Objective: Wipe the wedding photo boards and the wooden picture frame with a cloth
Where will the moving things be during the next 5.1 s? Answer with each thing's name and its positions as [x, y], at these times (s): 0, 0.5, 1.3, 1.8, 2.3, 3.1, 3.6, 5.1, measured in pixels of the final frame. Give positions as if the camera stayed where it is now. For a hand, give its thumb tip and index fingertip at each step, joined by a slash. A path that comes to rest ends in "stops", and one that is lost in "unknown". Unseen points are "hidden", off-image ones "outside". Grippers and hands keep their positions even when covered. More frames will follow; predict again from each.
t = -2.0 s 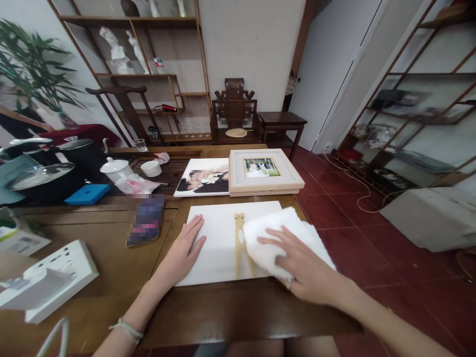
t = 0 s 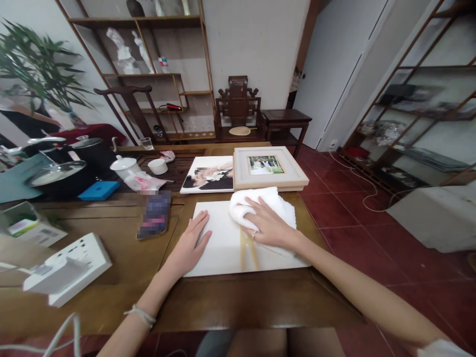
white fluffy cloth: [262, 211] [258, 239] [243, 225] [246, 266] [236, 213] [231, 211] [254, 203] [281, 210]
left hand: [211, 232]/[212, 215] [211, 232]/[212, 216] [207, 231]/[213, 215] [204, 230]/[212, 216] [199, 225]/[202, 210] [208, 231]/[214, 224] [212, 233]/[213, 225] [213, 232]/[211, 217]
right hand: [247, 229]/[241, 223] [251, 275]/[238, 267] [229, 256]/[219, 247] [227, 321]/[221, 303] [216, 234]/[210, 226] [218, 225]/[209, 217] [247, 213]/[239, 211] [274, 230]/[265, 229]

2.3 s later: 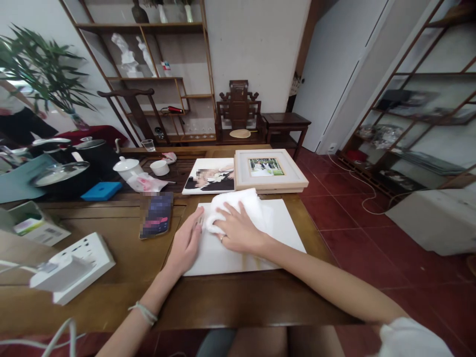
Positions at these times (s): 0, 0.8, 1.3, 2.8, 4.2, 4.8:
white fluffy cloth: [237, 213] [233, 211] [255, 204] [281, 210] [281, 227] [283, 264]
left hand: [201, 225]/[204, 210] [210, 231]/[215, 225] [214, 233]/[215, 225] [215, 232]/[213, 217] [215, 232]/[216, 217] [213, 231]/[218, 219]
right hand: [218, 234]/[212, 226] [220, 225]/[211, 217] [248, 213]/[240, 211] [274, 230]/[266, 229] [275, 247]/[271, 251] [280, 301]/[265, 298]

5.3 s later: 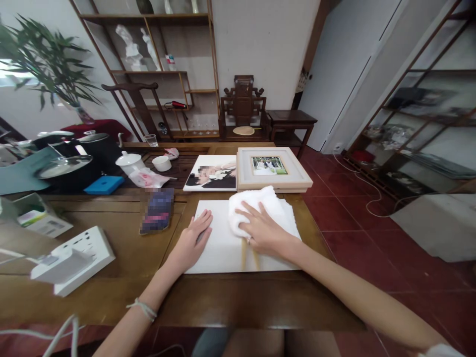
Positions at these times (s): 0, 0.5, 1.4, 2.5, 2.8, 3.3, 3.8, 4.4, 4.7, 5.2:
white fluffy cloth: [262, 214] [256, 233] [246, 214] [222, 203] [241, 202] [297, 211] [295, 244] [284, 211] [305, 265] [283, 209]
left hand: [212, 230]/[217, 217] [212, 230]/[216, 217] [211, 228]/[216, 216] [212, 230]/[219, 228] [212, 231]/[218, 224] [213, 231]/[219, 217] stops
right hand: [252, 237]/[237, 231] [243, 256]/[234, 253] [230, 231]/[227, 229] [208, 214]/[201, 210] [245, 217]/[237, 216] [301, 227]/[287, 230] [292, 277]/[278, 277] [280, 233]/[275, 238] [326, 307]/[301, 313] [274, 225]/[268, 227]

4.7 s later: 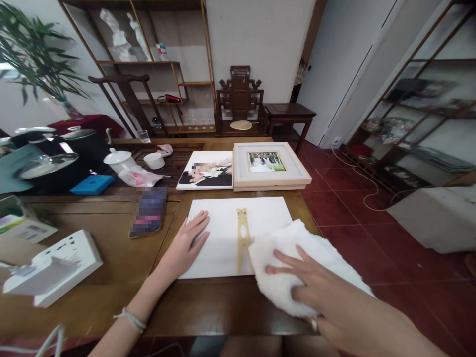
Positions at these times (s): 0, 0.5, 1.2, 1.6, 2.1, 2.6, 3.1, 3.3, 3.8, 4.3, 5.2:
white fluffy cloth: [303, 268] [281, 208] [277, 211] [291, 260] [265, 209] [269, 251] [254, 229] [261, 269] [239, 215] [240, 236] [229, 218]
right hand: [326, 313]/[300, 320] [271, 225]/[266, 226] [260, 221]/[257, 223] [291, 297]/[268, 293] [244, 219]/[242, 219] [268, 289]/[251, 288] [241, 260]/[230, 253] [245, 321]/[235, 308] [220, 236]/[214, 226] [231, 261]/[227, 258] [242, 233]/[230, 229]

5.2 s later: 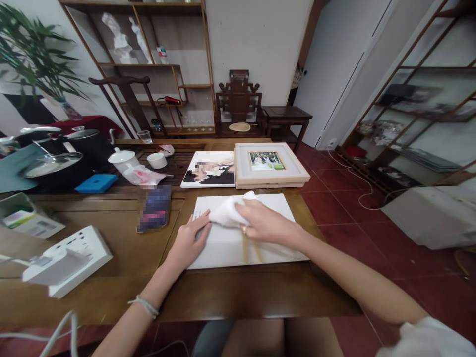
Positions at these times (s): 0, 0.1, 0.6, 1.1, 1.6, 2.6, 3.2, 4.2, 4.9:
white fluffy cloth: [234, 211] [232, 197] [247, 199] [282, 205] [289, 221] [300, 249] [287, 221] [271, 247] [267, 253]
right hand: [247, 225]/[235, 222] [236, 208]/[223, 205] [243, 211]/[230, 213] [279, 226]/[277, 228] [297, 247]/[280, 250] [314, 281]/[289, 284] [287, 244]/[274, 245] [277, 288]/[267, 290] [257, 292]/[245, 286]

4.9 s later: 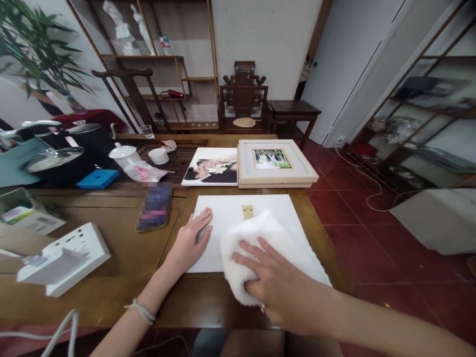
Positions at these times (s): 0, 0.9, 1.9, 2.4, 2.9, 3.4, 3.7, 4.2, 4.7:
white fluffy cloth: [270, 259] [258, 242] [245, 219] [242, 255] [235, 209] [234, 203] [223, 203] [278, 199] [293, 224]
left hand: [214, 228]/[217, 216] [212, 228]/[217, 216] [211, 227]/[217, 215] [204, 222]/[213, 215] [201, 222]/[205, 206] unknown
right hand: [258, 301]/[246, 293] [252, 276]/[242, 273] [234, 235]/[230, 234] [224, 295]/[218, 288] [218, 238]/[218, 228] [257, 219]/[244, 218] [211, 214]/[204, 218] [277, 215]/[263, 212] [295, 256]/[281, 255]

